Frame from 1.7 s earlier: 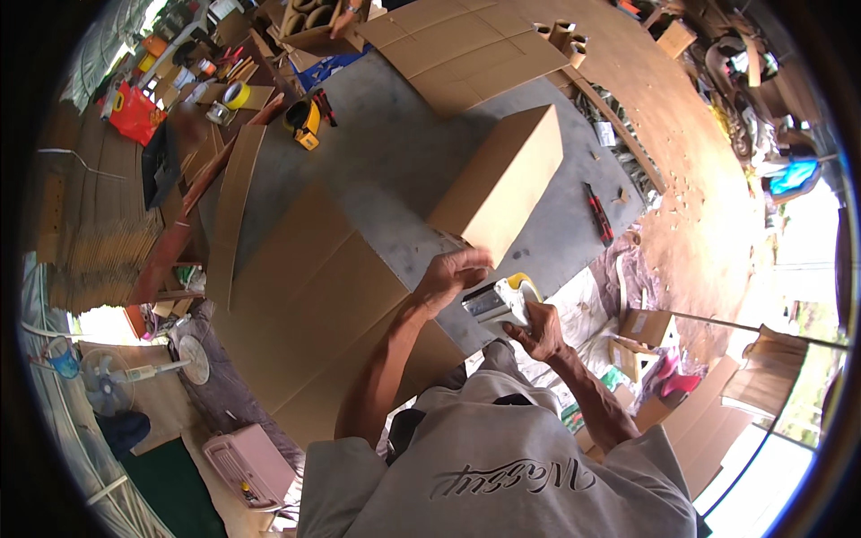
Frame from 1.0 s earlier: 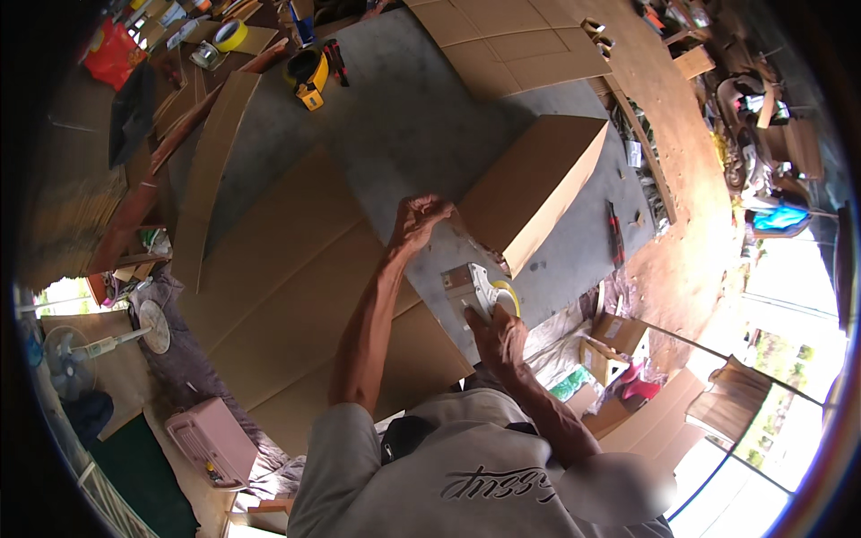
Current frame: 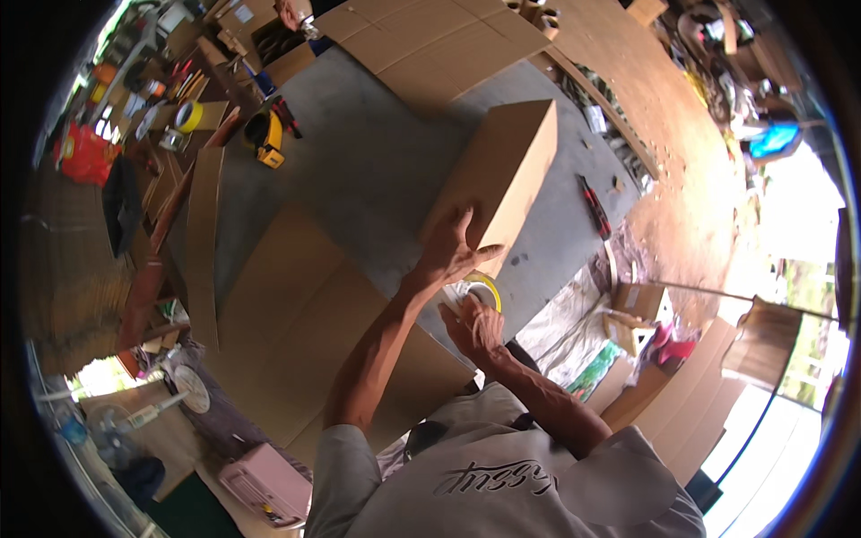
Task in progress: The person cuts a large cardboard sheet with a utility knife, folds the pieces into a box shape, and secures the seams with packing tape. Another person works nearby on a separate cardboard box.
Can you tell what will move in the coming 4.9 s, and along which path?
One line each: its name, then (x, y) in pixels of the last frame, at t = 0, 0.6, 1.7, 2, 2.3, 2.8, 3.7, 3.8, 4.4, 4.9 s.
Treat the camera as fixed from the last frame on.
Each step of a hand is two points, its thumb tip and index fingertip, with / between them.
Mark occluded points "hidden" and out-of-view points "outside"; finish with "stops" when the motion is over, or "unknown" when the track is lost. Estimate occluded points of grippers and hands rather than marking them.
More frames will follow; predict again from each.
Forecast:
long brown cardboard box: (498, 186) (502, 184) (491, 176) (494, 174) (496, 174) (485, 174) (519, 192) stops
white tape dispenser with yellow roll: (471, 296) (552, 296) (536, 258) (546, 245) (540, 265) (533, 234) (559, 312) (546, 326) (499, 335) (487, 324)
left hand: (498, 250)/(466, 202) (476, 247)/(464, 188) (477, 243)/(467, 185) (479, 242)/(465, 187) (459, 218)/(443, 196) (418, 228)/(414, 223) (500, 279)/(477, 256) (522, 292)/(501, 261) (483, 303)/(482, 316) (468, 286)/(472, 293)
right hand: (443, 310)/(463, 312) (531, 316)/(548, 311) (513, 270)/(523, 275) (520, 246)/(529, 253) (547, 259)/(533, 270) (555, 228)/(542, 223) (565, 330)/(562, 322) (554, 351)/(554, 335) (509, 356)/(518, 346) (494, 332)/(503, 340)

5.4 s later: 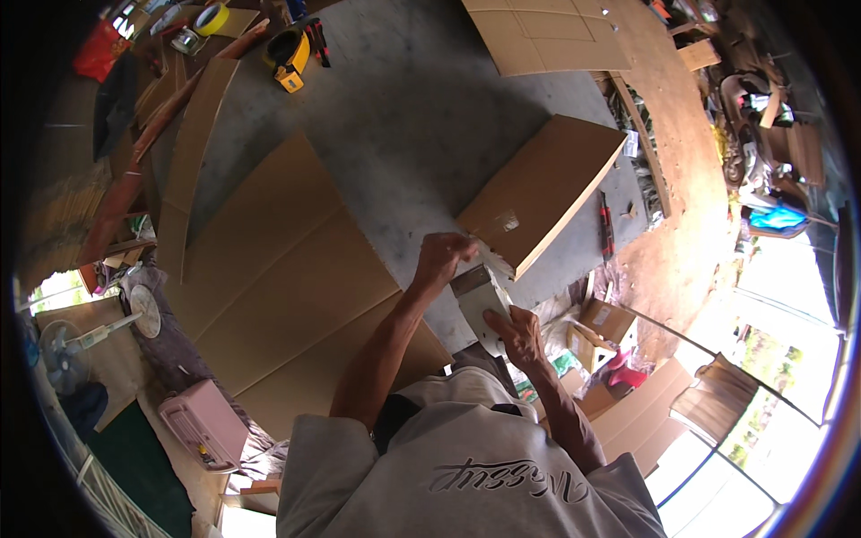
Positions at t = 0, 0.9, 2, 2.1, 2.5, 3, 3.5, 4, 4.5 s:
long brown cardboard box: (542, 191) (542, 191) (545, 190) (543, 189) (544, 189) (535, 180) (539, 182) (523, 172) (541, 214)
white tape dispenser with yellow roll: (484, 304) (484, 282) (481, 304) (480, 303) (546, 315) (560, 271) (605, 254) (541, 289) (581, 318)
left hand: (472, 245)/(470, 255) (477, 199)/(478, 202) (511, 256)/(516, 194) (509, 256)/(512, 191) (507, 256)/(509, 184) (504, 254)/(505, 183) (519, 235)/(510, 189) (460, 193)/(445, 186) (484, 249)/(460, 231)
right hand: (490, 322)/(489, 317) (468, 303)/(487, 310) (452, 314)/(468, 320) (453, 315)/(469, 322) (522, 328)/(540, 326) (539, 281)/(549, 286) (597, 257)/(600, 264) (553, 298)/(537, 308) (593, 344)/(579, 326)

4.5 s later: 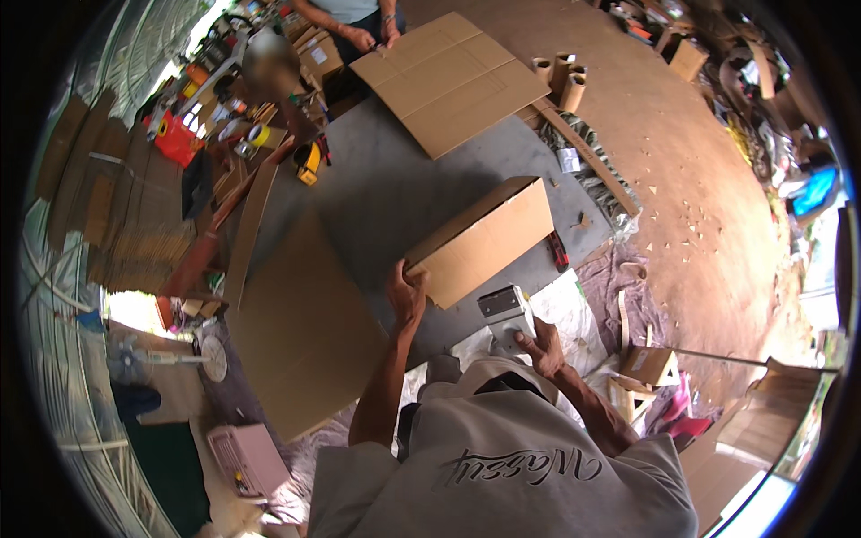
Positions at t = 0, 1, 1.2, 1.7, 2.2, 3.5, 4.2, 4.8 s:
long brown cardboard box: (482, 241) (474, 230) (474, 230) (474, 230) (474, 230) (479, 227) (452, 207) (474, 223)
white tape dispenser with yellow roll: (507, 315) (448, 307) (454, 303) (462, 319) (455, 314) (475, 348) (433, 285) (447, 305)
left hand: (425, 271)/(405, 259) (427, 268)/(431, 271) (426, 252)/(426, 252) (410, 240)/(410, 240) (418, 249)/(417, 247) (440, 227)/(414, 242) (406, 205)/(400, 209) (451, 237)/(439, 226)
right hand: (516, 335)/(518, 329) (457, 314)/(464, 324) (460, 310)/(465, 322) (466, 322)/(470, 332) (462, 318)/(464, 328) (480, 354)/(492, 363) (436, 291)/(450, 303) (449, 311)/(447, 313)

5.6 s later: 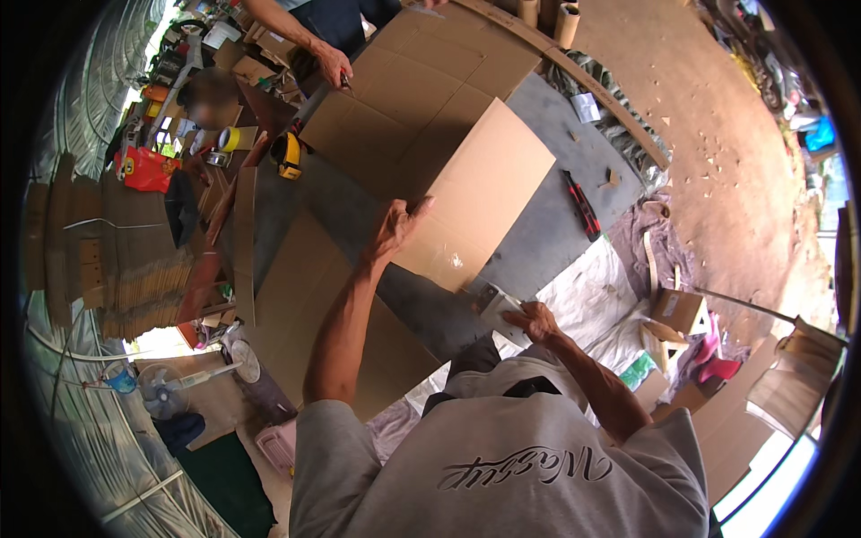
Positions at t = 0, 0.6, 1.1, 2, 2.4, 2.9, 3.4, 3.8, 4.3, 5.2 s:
long brown cardboard box: (471, 195) (449, 179) (476, 217) (466, 215) (449, 207) (440, 202) (472, 216) (473, 218) (473, 219) (466, 215)
white tape dispenser with yellow roll: (500, 311) (454, 285) (466, 309) (504, 323) (488, 314) (472, 306) (458, 306) (477, 313) (488, 313) (490, 310)
left hand: (422, 215)/(422, 201) (392, 191)/(386, 186) (456, 240)/(443, 234) (430, 223)/(409, 241) (409, 209)/(390, 229) (386, 200)/(377, 220) (438, 230)/(433, 224) (462, 249)/(442, 210) (460, 249)/(443, 205) (453, 309)/(466, 284)
right hand: (508, 320)/(503, 320) (458, 291)/(467, 295) (467, 314)/(484, 317) (508, 331)/(516, 330) (497, 323)/(501, 321) (478, 312)/(482, 312) (466, 308)/(478, 314) (481, 320)/(486, 317) (489, 314)/(495, 319) (481, 305)/(497, 306)

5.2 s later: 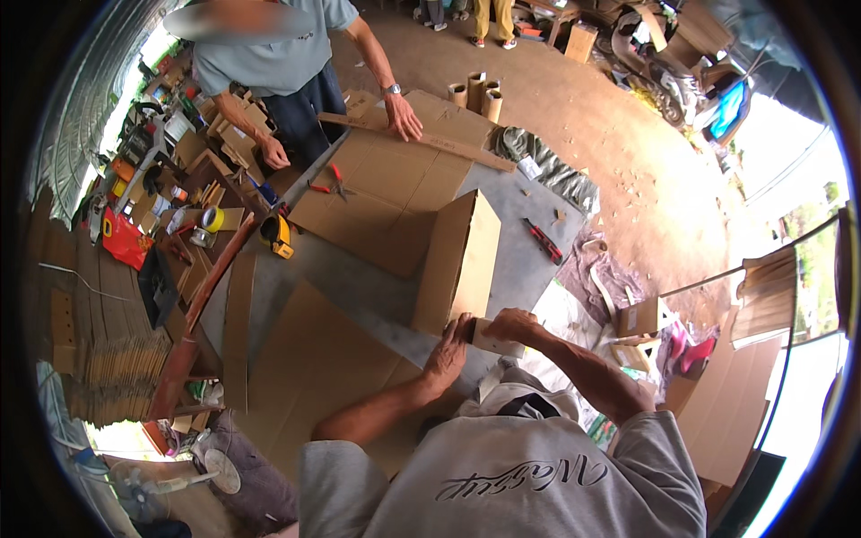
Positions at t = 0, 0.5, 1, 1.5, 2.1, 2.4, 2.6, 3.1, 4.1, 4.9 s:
long brown cardboard box: (459, 264) (469, 259) (485, 284) (483, 277) (483, 277) (483, 277) (483, 277) (488, 273) (468, 274) (453, 272)
white tape dispenser with yellow roll: (496, 338) (534, 338) (547, 301) (550, 311) (525, 314) (517, 316) (514, 319) (501, 320) (533, 329) (535, 318)
left hand: (463, 347)/(470, 321) (491, 301)/(479, 272) (478, 296)/(457, 287) (522, 273)/(529, 278) (484, 277)/(482, 280) (461, 264)/(458, 268) (463, 267)/(458, 270) (467, 289)/(462, 273) (428, 281)/(423, 283) (403, 269)/(398, 278)
right hand: (489, 333)/(500, 335) (527, 335)/(544, 344) (553, 301)/(556, 319) (566, 316)/(563, 315) (534, 312)/(540, 328) (524, 314)/(527, 330) (520, 316)/(521, 331) (508, 316)/(511, 331) (539, 330)/(535, 334) (550, 319)/(542, 325)

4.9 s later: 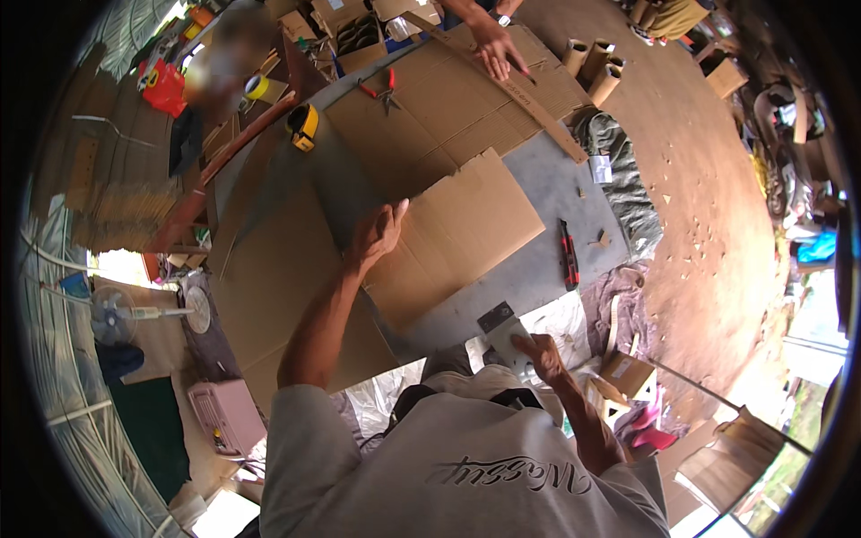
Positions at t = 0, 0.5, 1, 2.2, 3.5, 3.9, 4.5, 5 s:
long brown cardboard box: (449, 241) (454, 241) (438, 220) (454, 260) (475, 268) (464, 256) (423, 227) (472, 257)
white tape dispenser with yellow roll: (506, 334) (500, 333) (467, 286) (507, 345) (476, 321) (504, 342) (459, 291) (470, 297)
left hand: (403, 212)/(394, 217) (407, 209)/(399, 219) (385, 201)/(394, 181) (407, 249)/(394, 243) (441, 258)/(444, 249) (425, 230)/(413, 245) (386, 206)/(381, 201) (434, 274)/(445, 252)
right hand: (519, 344)/(509, 343) (506, 334)/(505, 347) (472, 290)/(479, 301) (514, 347)/(510, 357) (482, 325)/(481, 332) (510, 347)/(507, 354) (467, 302)/(461, 297) (475, 302)/(474, 307)

